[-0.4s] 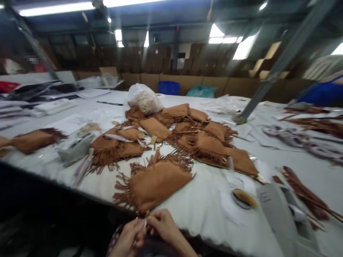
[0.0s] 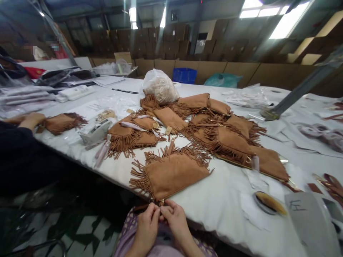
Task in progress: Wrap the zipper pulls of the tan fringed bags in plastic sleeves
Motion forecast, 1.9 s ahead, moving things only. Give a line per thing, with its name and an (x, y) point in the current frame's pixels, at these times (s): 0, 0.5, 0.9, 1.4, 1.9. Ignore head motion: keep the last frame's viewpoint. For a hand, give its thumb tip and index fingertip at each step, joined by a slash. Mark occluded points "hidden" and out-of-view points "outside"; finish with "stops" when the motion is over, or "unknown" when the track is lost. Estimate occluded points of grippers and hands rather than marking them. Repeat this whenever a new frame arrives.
tan fringed bag with wrist strap: (173, 175) (172, 174) (173, 172) (175, 170) (171, 168)
short plastic sleeve: (160, 213) (157, 215) (154, 218) (161, 216) (164, 219)
left hand: (158, 208)/(160, 216) (158, 203)/(151, 208) (155, 204)/(158, 206) (144, 195)/(147, 198) (137, 176)/(140, 175)
right hand: (160, 207)/(161, 201) (159, 202)/(162, 196) (162, 193)/(164, 199) stops

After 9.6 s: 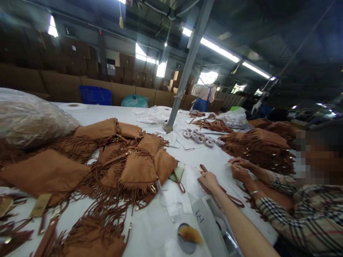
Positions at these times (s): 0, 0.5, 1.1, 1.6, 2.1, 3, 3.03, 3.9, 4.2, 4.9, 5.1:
long plastic sleeve: hidden (137, 204) outside outside hidden outside outside outside outside hidden outside
right hand: (198, 174)/(200, 176) (131, 245)/(133, 243) unknown

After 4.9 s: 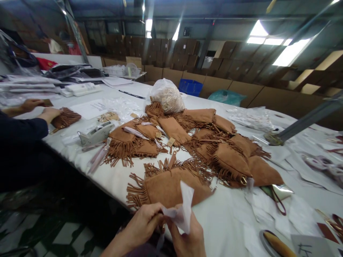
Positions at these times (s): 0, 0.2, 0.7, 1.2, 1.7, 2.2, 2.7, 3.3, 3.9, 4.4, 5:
long plastic sleeve: (181, 208) (188, 203) (177, 202) outside (134, 244) outside (139, 234) (143, 233) (124, 253) (126, 254) (137, 240)
left hand: (164, 215)/(165, 222) (164, 213)/(169, 210) (163, 214)/(164, 223) (140, 230)/(140, 244) (148, 229)/(144, 233) (141, 232)/(136, 237) (147, 220)/(142, 224) (149, 221)/(148, 223) (141, 225)/(137, 239) (142, 230)/(138, 237) (143, 230)/(140, 236)
right hand: (169, 217)/(167, 213) (167, 215)/(164, 216) (164, 218)/(160, 217) (150, 239)/(148, 232) (146, 231)/(146, 243) (148, 222)/(148, 236) (147, 226)/(148, 243) (153, 221)/(151, 247) (157, 217)/(149, 235) (155, 217)/(151, 231) (144, 229)/(145, 243)

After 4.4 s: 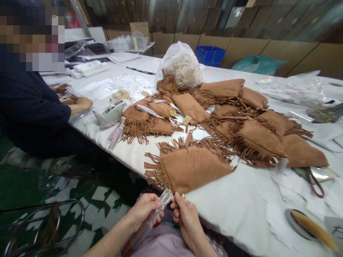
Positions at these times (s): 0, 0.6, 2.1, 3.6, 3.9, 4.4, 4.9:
long plastic sleeve: (151, 217) (160, 208) hidden (173, 203) (175, 205) stops
right hand: (176, 191)/(173, 202) (166, 199)/(167, 210) outside (240, 243)/(232, 240) (174, 210)/(173, 220) (171, 207)/(175, 221) (174, 206)/(175, 216)

